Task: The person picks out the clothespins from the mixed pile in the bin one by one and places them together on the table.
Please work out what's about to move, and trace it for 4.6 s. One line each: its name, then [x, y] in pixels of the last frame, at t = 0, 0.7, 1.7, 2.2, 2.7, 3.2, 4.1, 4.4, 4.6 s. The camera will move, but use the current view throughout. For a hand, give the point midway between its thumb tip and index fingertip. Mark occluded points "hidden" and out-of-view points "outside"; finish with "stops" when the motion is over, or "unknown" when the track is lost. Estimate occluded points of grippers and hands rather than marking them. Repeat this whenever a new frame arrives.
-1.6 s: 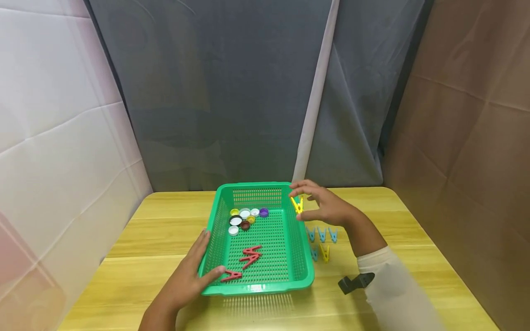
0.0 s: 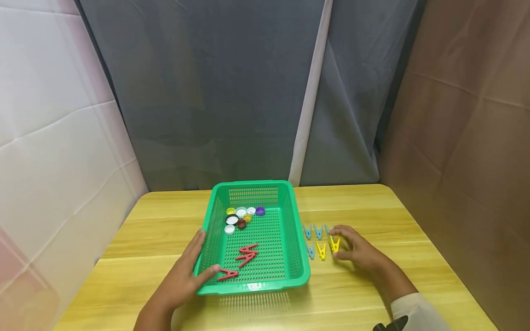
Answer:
right hand: [317, 243] [316, 248] [316, 249] [318, 244] [312, 236] [291, 219] [239, 225] [235, 237] [238, 244]

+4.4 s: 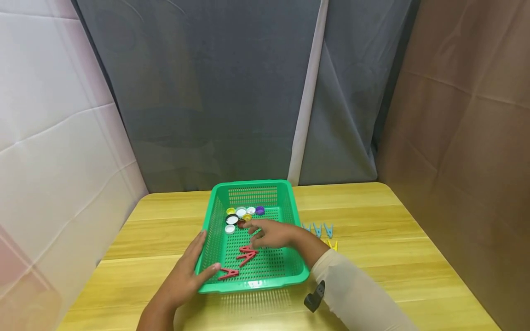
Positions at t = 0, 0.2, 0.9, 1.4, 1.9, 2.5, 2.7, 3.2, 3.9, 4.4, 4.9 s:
red clothespin: [247, 248] [247, 248] [247, 248] [247, 248] [247, 247] [248, 248] [250, 243] [255, 237] [265, 231] [268, 234] [283, 238]
right hand: [235, 236] [239, 243] [242, 250] [242, 252] [244, 247] [241, 242] [241, 241] [243, 231] [246, 236] [249, 235] [266, 239]

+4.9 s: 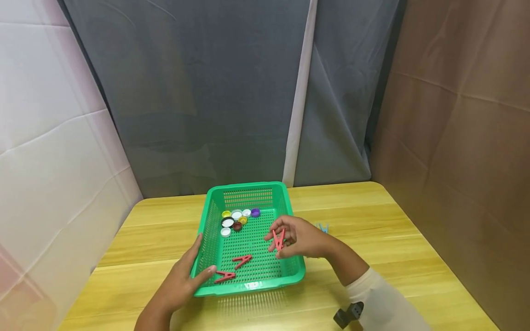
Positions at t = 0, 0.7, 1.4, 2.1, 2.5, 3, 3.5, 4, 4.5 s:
red clothespin: [278, 240] [309, 241] [313, 251] [312, 267] stops
right hand: [261, 242] [290, 240] [296, 250] [294, 266] [294, 267] [295, 269] [295, 267] [295, 258] [295, 236]

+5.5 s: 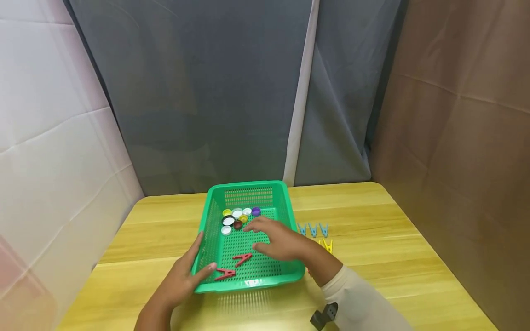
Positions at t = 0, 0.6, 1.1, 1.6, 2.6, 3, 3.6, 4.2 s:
red clothespin: [243, 258] [243, 258] [242, 260] [241, 259] [242, 254] [244, 252] [240, 248] [240, 241]
right hand: [238, 238] [229, 260] [230, 263] [231, 265] [229, 261] [230, 258] [225, 251] [226, 240]

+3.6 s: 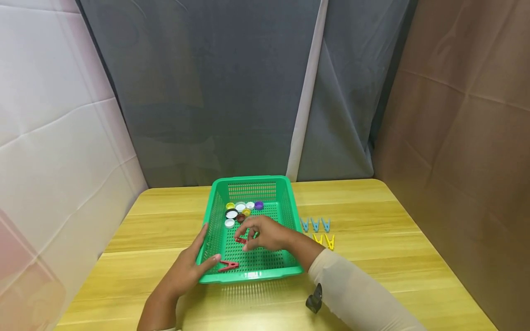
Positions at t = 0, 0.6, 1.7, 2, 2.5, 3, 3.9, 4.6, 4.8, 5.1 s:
red clothespin: [243, 241] [243, 235] [245, 234] [250, 232] [264, 232] [285, 232] [325, 242] [325, 256] stops
right hand: [229, 244] [230, 233] [228, 240] [231, 237] [244, 234] [265, 233] [304, 242] [306, 256] stops

